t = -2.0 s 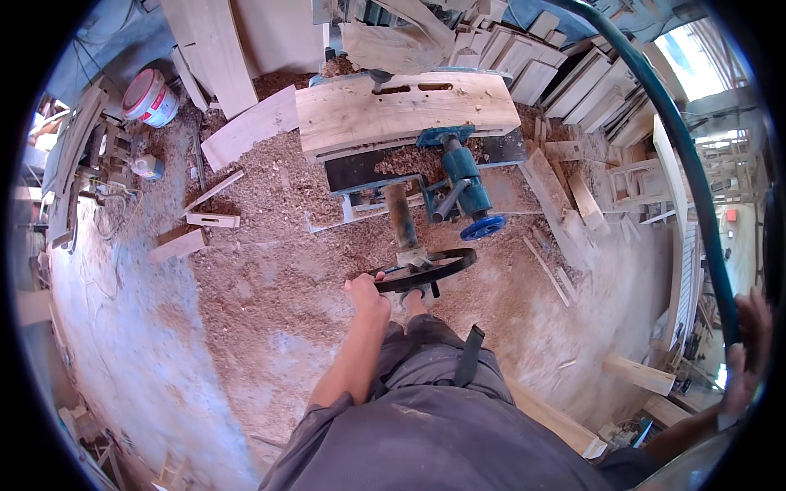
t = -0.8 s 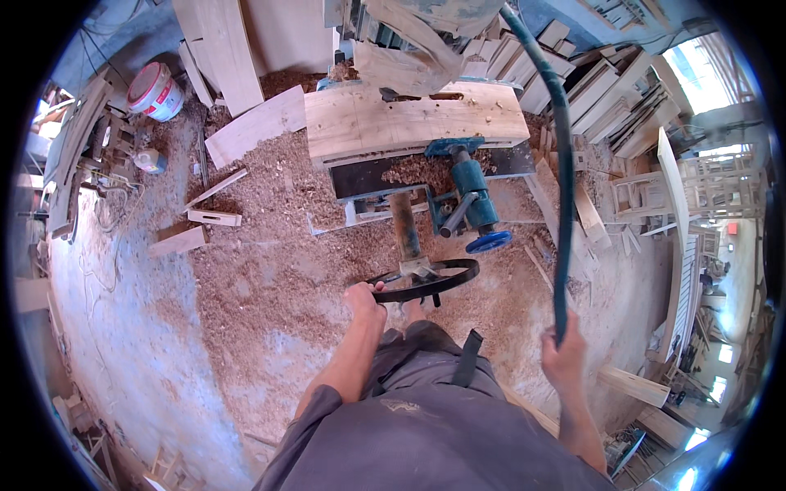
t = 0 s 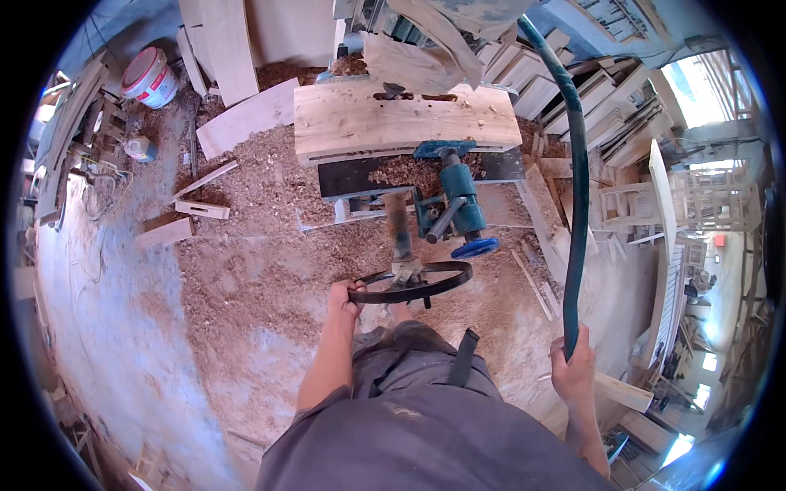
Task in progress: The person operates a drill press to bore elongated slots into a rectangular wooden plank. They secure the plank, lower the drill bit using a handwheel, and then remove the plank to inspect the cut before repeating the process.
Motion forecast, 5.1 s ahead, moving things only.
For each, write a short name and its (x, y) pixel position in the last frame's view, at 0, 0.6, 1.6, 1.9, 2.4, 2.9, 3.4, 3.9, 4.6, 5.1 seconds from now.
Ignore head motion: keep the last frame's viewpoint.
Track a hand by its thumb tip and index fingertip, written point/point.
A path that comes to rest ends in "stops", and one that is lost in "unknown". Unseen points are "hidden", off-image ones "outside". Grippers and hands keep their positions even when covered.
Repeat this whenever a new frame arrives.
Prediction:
long teal feed lever: (578, 147) (577, 154) (555, 152) (567, 157) (521, 149) (511, 144) (511, 133) (524, 139) (530, 142) (535, 142)
left hand: (354, 287)/(351, 283) (360, 289)/(357, 283) (360, 280)/(366, 278) (351, 282)/(348, 278) (379, 279)/(350, 277) (350, 280)/(346, 279) (351, 283)/(333, 282) (357, 285)/(339, 283) (357, 282)/(359, 279) (360, 281)/(362, 276)
right hand: (563, 348)/(569, 328) (561, 347)/(569, 328) (533, 319)/(542, 301) (551, 344)/(557, 318) (504, 325)/(512, 301) (491, 318)/(500, 294) (488, 312)/(497, 291) (493, 311)/(501, 295) (504, 306)/(512, 291) (509, 306)/(516, 290)

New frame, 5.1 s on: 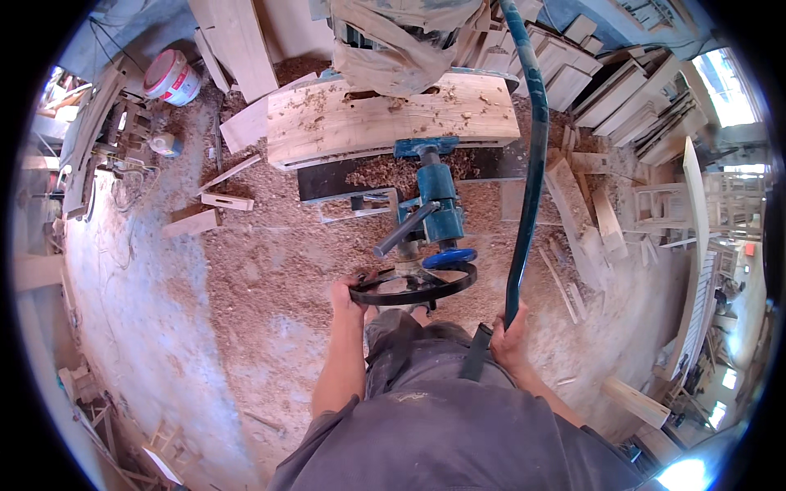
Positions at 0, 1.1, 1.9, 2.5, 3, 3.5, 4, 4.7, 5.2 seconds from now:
slotted wooden plank: (393, 115) (393, 115) (393, 115) (393, 115) (363, 127) (335, 128) (222, 153) (170, 220) (189, 208)
large black handwheel: (413, 282) (389, 285) stops
long teal feed lever: (540, 135) (498, 177) hidden hidden hidden hidden hidden hidden hidden
gray metal clamp handle: (404, 230) (404, 230) (404, 230) (404, 230) (399, 215) (473, 200) (462, 207) hidden hidden
left hand: (353, 278)/(357, 273) (351, 279)/(326, 280) (322, 257)/(326, 257) (261, 166)/(269, 164) (300, 139)/(308, 133) (265, 152)/(275, 140) (155, 185)/(173, 171) (114, 246)/(108, 261) (133, 248)/(142, 235)
right hand: (501, 319)/(511, 302) (476, 322)/(491, 302) unknown

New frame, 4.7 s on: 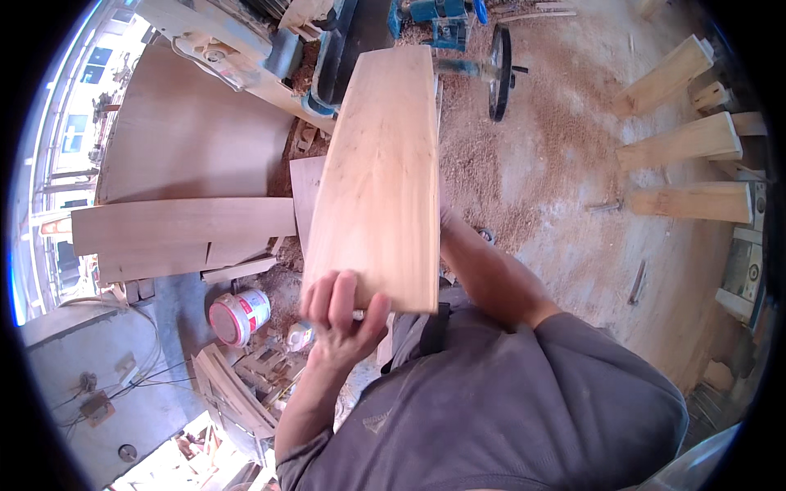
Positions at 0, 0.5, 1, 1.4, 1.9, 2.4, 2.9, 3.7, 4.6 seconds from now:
slotted wooden plank: (381, 178) (373, 182) (380, 185) (407, 198) (556, 237) (595, 309) (581, 340) (556, 293) (401, 174)
left hand: (370, 297)/(385, 290) (384, 315)/(376, 280) (372, 196)/(372, 188) (383, 222)/(394, 192) (467, 216)/(482, 180) (577, 296)/(588, 254) (587, 311)/(595, 286) (518, 244)/(524, 239) (342, 203)/(366, 185)
right hand: (413, 149)/(377, 148) (389, 180)/(359, 186) (406, 209)/(436, 166) (514, 284)/(544, 246) (637, 345)/(663, 296) (602, 397)/(621, 367) (557, 422)/(570, 401) (573, 375)/(572, 359) (484, 278)/(470, 260)

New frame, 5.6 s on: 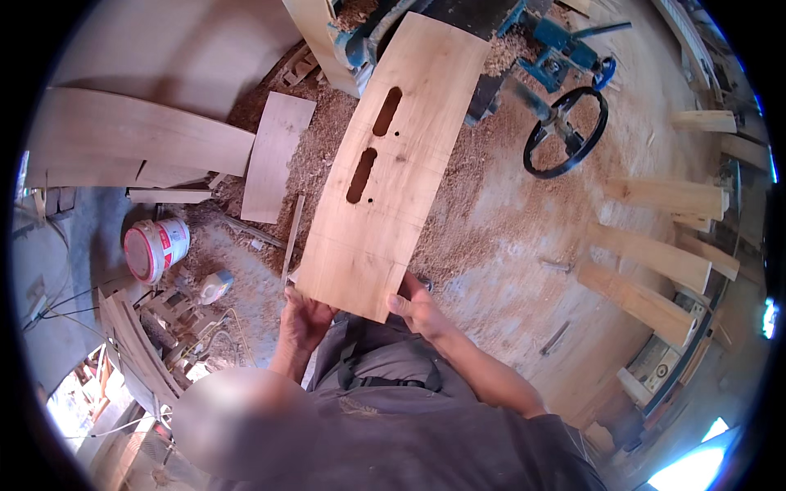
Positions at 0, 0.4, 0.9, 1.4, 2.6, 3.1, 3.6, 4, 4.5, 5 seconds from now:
slotted wooden plank: (389, 160) (390, 121) (442, 52) (458, 17) (475, 11) stops
large black handwheel: (565, 131) (565, 131) (565, 131) (565, 131) (562, 129) (570, 120) (571, 105) (563, 82) (562, 73) (569, 74)
small red locking lever: hidden hidden hidden hidden hidden outside outside (378, 18) (354, 55) (354, 55)
thin blue spoked handwheel: (409, 78) (409, 78) (409, 78) (409, 78) (409, 78) (409, 78) (409, 78) (409, 78) (423, 87) (421, 91)
left hand: (285, 292)/(322, 264) (303, 244)/(314, 233) (350, 124)/(355, 126) (360, 75)/(367, 84) (525, 193)/(518, 197) (548, 197)/(539, 182) (573, 160)/(551, 160) (559, 116)/(545, 134) (556, 105)/(546, 120) (560, 99)/(541, 133)
right hand: (390, 297)/(383, 264) (376, 252)/(371, 224) (429, 147)/(427, 140) (642, 68)/(624, 57) (600, 111)/(589, 112) outside (402, 14)/(386, 6) (375, 13)/(372, 12) (438, 79)/(437, 83) (419, 80)/(422, 78)

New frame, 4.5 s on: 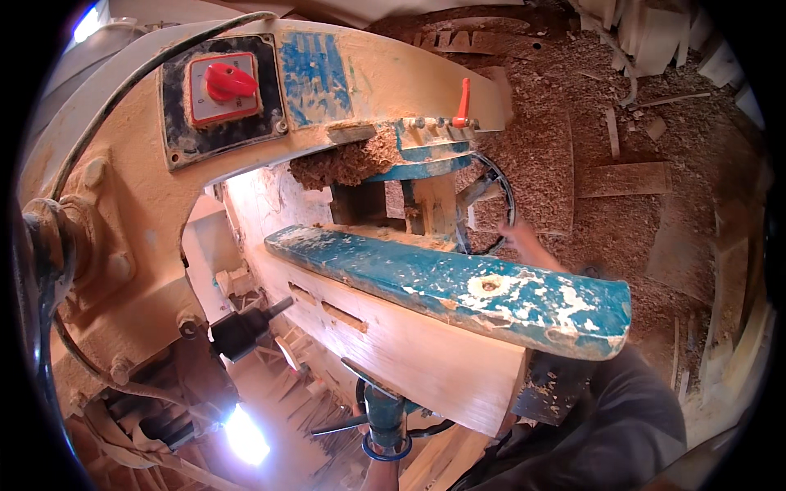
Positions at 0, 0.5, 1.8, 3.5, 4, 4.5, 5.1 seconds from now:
large black handwheel: (408, 403) (411, 410) (412, 410) (416, 382) (408, 378) stops
long teal feed lever: hidden hidden hidden hidden outside outside (252, 486)
left hand: (369, 387)/(378, 375) (365, 393)/(375, 369) (399, 377)/(399, 369) (389, 344)/(397, 328) (383, 344)/(388, 326) (384, 340)/(387, 334) (384, 348)/(387, 331)
right hand: (501, 217)/(503, 215) (494, 192)/(498, 195) (478, 103)/(459, 85) unknown

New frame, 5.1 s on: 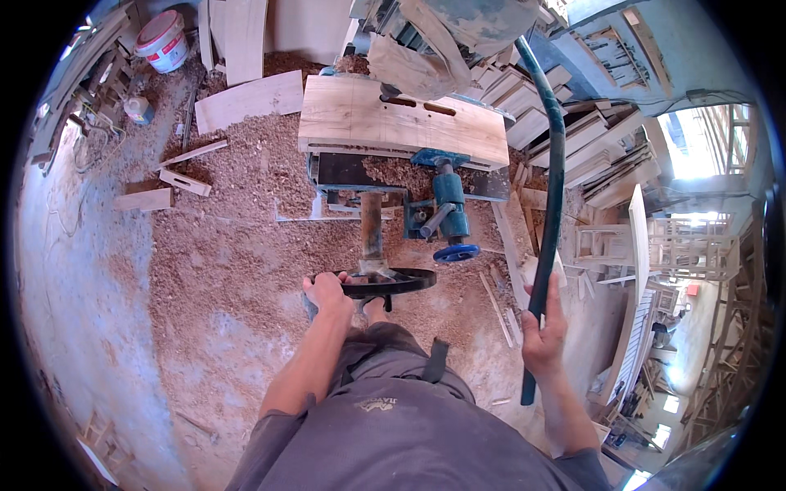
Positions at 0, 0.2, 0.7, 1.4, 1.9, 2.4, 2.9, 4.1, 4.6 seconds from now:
large black handwheel: (381, 282) (381, 281) (380, 282) (378, 279) (385, 282) (391, 282) (392, 282) (417, 281) (408, 281)
long teal feed lever: (555, 184) (537, 177) (513, 167) (518, 164) (521, 168) (523, 173) (521, 176) (716, 191) (641, 202)
left hand: (327, 276)/(307, 276) (326, 276)/(307, 275) (327, 275)/(305, 274) (323, 272)/(324, 272) (332, 276)/(331, 271) (337, 276)/(337, 274) (339, 277)/(338, 275) (364, 274)/(366, 273) (357, 278)/(352, 273)
right hand: (529, 315)/(553, 274) (505, 302)/(526, 268) (475, 282)/(496, 256) (479, 279)/(501, 255) (484, 281)/(506, 256) (487, 281)/(508, 257) (488, 281)/(508, 256) (749, 275)/(740, 220) (647, 304)/(657, 250)

